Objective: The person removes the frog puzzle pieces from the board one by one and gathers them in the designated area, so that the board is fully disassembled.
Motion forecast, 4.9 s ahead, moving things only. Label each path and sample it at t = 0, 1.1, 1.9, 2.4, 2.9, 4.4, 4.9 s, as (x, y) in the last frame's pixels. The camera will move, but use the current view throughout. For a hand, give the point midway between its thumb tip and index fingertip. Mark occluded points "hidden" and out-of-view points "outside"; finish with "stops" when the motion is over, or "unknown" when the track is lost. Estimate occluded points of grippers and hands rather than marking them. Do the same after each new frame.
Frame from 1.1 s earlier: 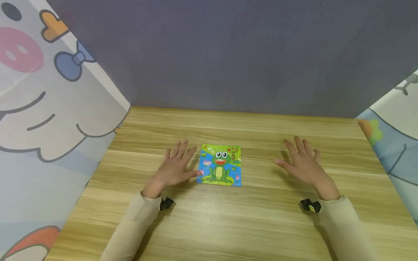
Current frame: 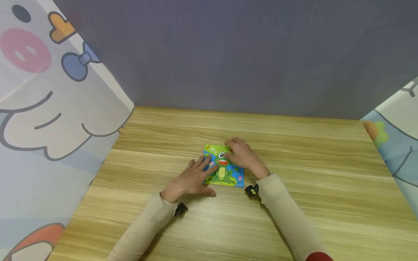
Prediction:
green and blue corner puzzle piece: (211, 152) (210, 152) (210, 152) (210, 152) (209, 152) (215, 150) (233, 147)
left hand: (217, 182) (212, 183) (208, 178) (209, 179) (208, 178) (213, 184) (213, 183)
right hand: (224, 150) (210, 154) (208, 155) (208, 155) (206, 154) (217, 147) (235, 143)

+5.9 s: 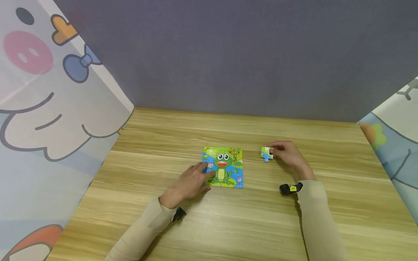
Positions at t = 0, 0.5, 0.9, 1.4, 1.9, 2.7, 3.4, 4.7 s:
frog eyes puzzle piece: (223, 156) (223, 156) (223, 156) (223, 156) (223, 156) (222, 155) (223, 154) (244, 148)
right hand: (271, 149) (273, 150) (271, 148) (247, 150) (221, 154) (215, 158) (217, 155) (248, 144)

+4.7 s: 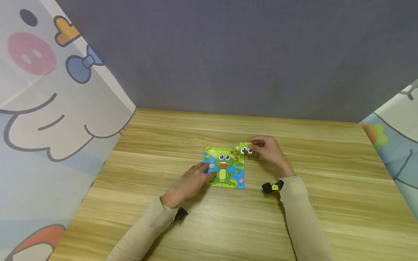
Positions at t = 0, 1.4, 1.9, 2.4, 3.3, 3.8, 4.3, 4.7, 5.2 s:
frog eyes puzzle piece: (246, 149) (290, 156) stops
left hand: (211, 182) (211, 181) (212, 182) (212, 183) (208, 170) stops
right hand: (250, 145) (296, 153) (294, 154) (294, 155) (244, 157) (233, 158) (230, 162) stops

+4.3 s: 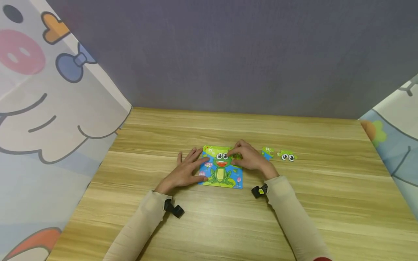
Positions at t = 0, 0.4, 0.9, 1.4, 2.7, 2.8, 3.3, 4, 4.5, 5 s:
green apple tree puzzle piece: (235, 157) (235, 157) (235, 157) (234, 155) (276, 149) (280, 149) (304, 154) (308, 159) stops
right hand: (228, 162) (229, 163) (230, 164) (230, 157) (283, 144) (287, 145) (313, 148) (316, 154) (315, 154) (312, 150)

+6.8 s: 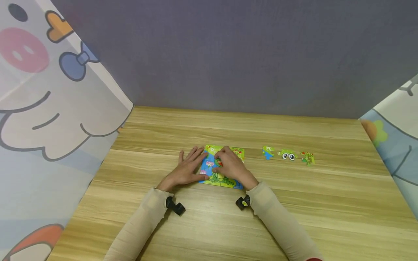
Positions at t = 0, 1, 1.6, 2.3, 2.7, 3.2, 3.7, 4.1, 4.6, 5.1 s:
blue puzzle piece with pink lotus: (210, 165) (210, 165) (210, 163) (221, 154) (236, 158) (255, 165) (265, 168) stops
right hand: (212, 167) (215, 163) (216, 163) (227, 154) (244, 158) (264, 164) (275, 167) (277, 167) (275, 166) (259, 160)

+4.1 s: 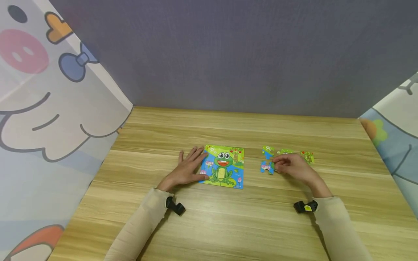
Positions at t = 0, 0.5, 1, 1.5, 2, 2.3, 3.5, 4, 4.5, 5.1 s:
frog mouth puzzle piece: (223, 166) (223, 166) (223, 166) (223, 166) (223, 166) (223, 166) (221, 164) (230, 161) (258, 165) (284, 171)
right hand: (276, 167) (275, 166) (258, 160) (225, 162) (221, 166) (221, 166) (220, 164) (232, 159) (265, 162) (290, 169)

